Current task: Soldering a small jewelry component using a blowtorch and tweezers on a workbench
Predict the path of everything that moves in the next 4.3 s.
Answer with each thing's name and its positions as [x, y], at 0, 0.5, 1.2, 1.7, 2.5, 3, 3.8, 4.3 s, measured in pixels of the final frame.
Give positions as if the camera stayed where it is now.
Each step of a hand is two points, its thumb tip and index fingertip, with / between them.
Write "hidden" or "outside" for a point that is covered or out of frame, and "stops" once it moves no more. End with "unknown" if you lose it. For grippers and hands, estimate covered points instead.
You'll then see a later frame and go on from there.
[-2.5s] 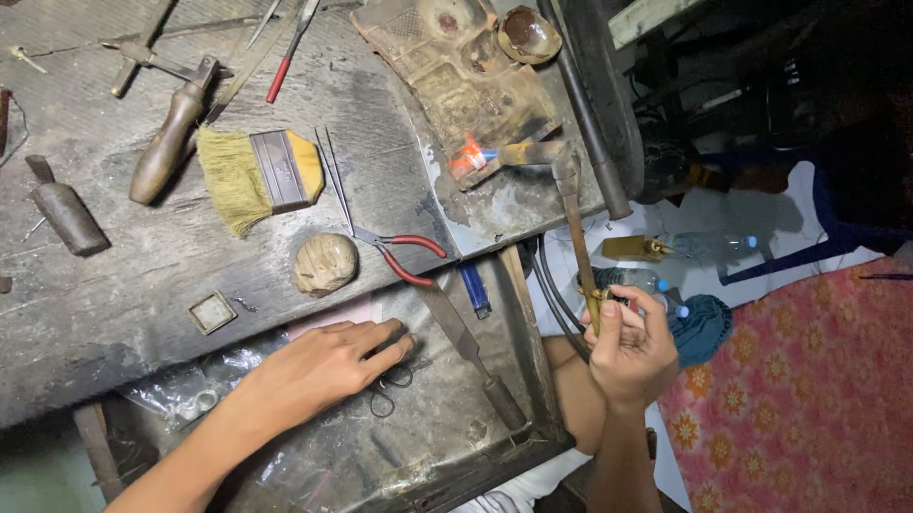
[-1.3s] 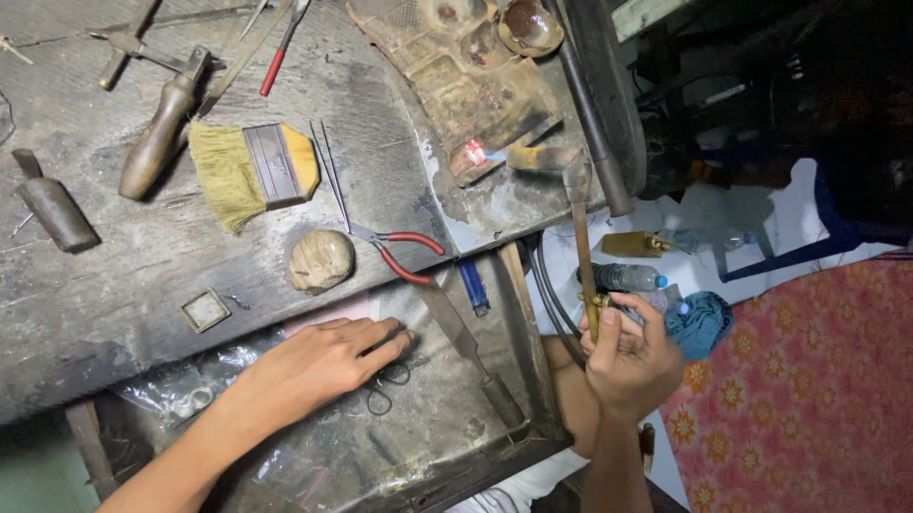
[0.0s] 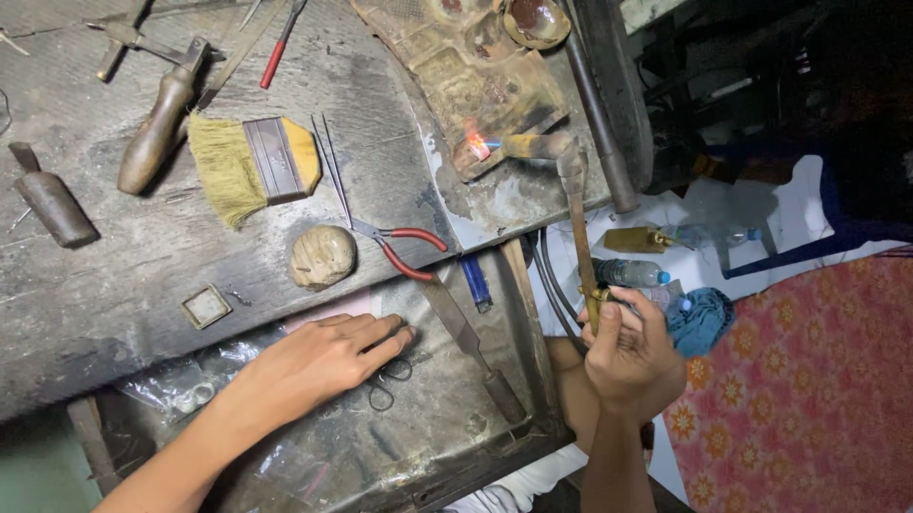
right hand: [615, 298]/[614, 290] [615, 297]/[611, 288] [614, 301]/[614, 293] [610, 305]/[613, 297] [611, 305]/[607, 296] [612, 307]/[609, 296] [609, 307]/[608, 302] [607, 315]/[611, 304]

